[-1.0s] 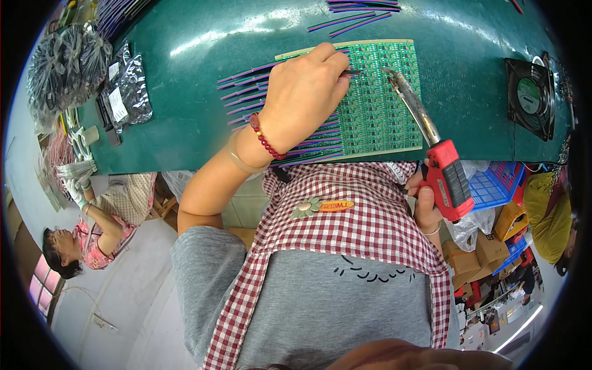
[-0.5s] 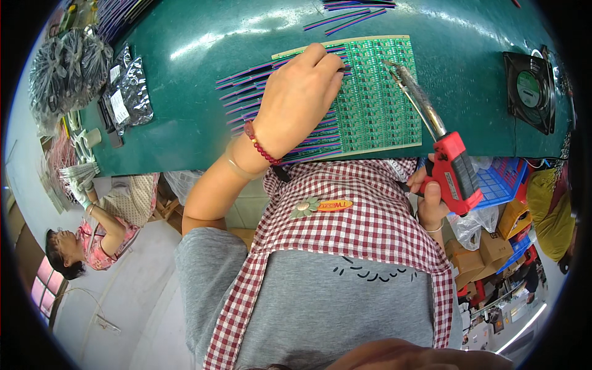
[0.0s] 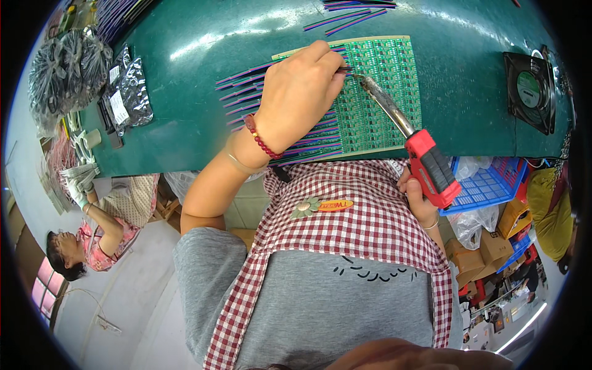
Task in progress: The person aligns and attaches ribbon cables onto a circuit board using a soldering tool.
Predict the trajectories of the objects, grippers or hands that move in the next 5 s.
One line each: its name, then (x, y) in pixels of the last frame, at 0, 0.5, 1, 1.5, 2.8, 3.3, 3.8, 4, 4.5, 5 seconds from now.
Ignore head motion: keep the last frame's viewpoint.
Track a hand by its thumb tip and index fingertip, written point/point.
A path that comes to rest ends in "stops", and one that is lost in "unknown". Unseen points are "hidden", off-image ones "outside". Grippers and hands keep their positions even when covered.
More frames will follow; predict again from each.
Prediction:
red and black soldering gun: (418, 144) (439, 148) (448, 149) (449, 152) (425, 147) (430, 151) (433, 151) (430, 151) (422, 150) (420, 151)
small bunch of purple-blue ribbon cables: (341, 69) (342, 69) (335, 60) (316, 75) (346, 81) (347, 81) (346, 81) (346, 81) (346, 85) (346, 90)
left hand: (340, 74)/(338, 67) (340, 74)/(338, 67) (331, 65)/(335, 59) (328, 77)/(318, 70) (342, 86)/(343, 79) (342, 86)/(344, 79) (342, 85)/(344, 79) (341, 85)/(342, 78) (337, 89)/(341, 82) (334, 93)/(344, 85)
right hand: (398, 180)/(400, 170) (419, 183)/(422, 153) (426, 185)/(428, 154) (427, 189)/(429, 156) (411, 183)/(406, 175) (413, 190)/(415, 161) (412, 187)/(412, 165) (412, 188)/(409, 171) (405, 185)/(404, 176) (402, 185)/(403, 175)

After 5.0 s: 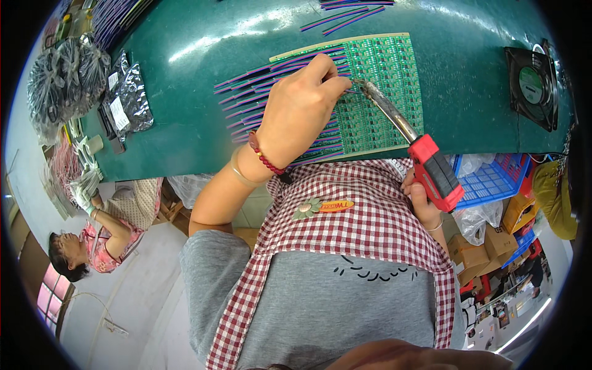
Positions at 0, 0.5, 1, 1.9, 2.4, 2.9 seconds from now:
red and black soldering gun: (422, 149) (421, 151) (421, 153) (427, 154) (421, 153) (434, 153)
right hand: (405, 183)/(405, 173) (406, 184)/(407, 177) (405, 186)/(406, 178) (408, 188)/(408, 180) (405, 186)/(407, 179) (414, 191)/(414, 171)

